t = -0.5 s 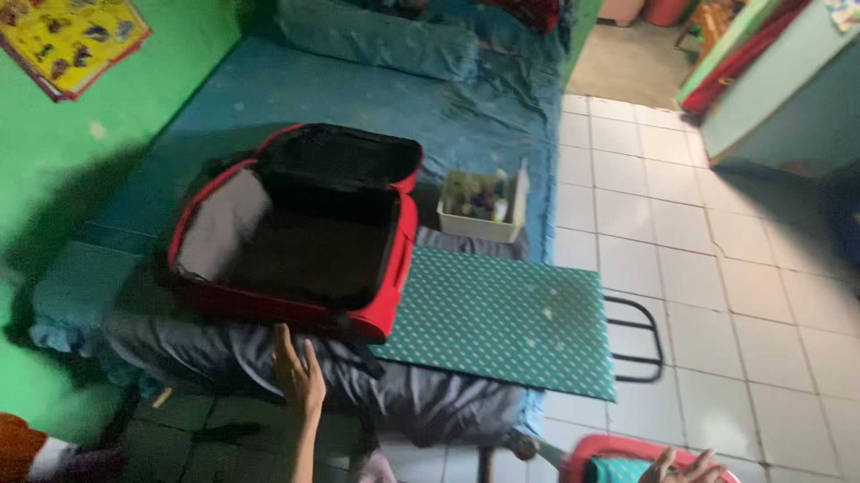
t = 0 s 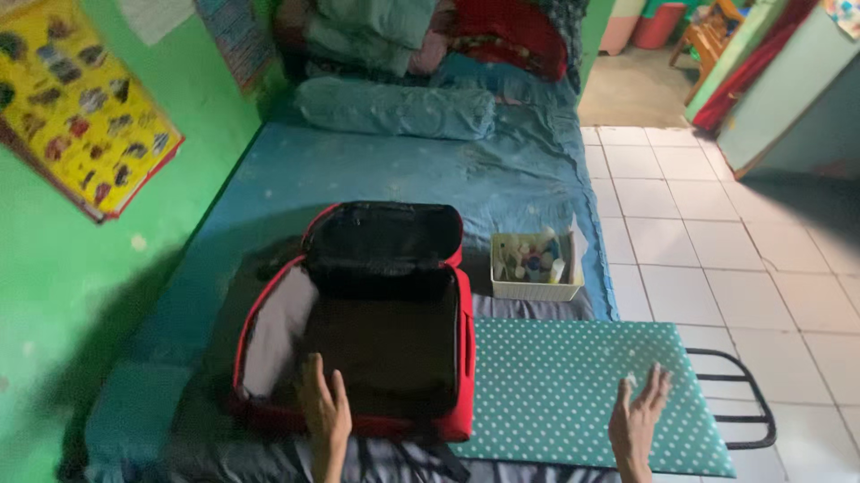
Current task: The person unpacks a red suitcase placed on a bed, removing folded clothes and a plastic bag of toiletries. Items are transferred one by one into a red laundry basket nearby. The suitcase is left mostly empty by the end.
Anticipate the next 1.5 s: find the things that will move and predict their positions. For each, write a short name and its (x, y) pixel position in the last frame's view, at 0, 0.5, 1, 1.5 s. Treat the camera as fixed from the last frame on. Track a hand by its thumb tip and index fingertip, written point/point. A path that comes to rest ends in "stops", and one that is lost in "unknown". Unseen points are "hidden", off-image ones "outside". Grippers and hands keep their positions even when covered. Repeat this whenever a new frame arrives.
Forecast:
left hand: (334, 374)/(313, 355) (394, 317)/(378, 307) (409, 328)/(396, 328) (402, 335)/(390, 331)
right hand: (620, 387)/(642, 365) (586, 337)/(612, 320) (587, 327)/(602, 310) (584, 337)/(596, 319)

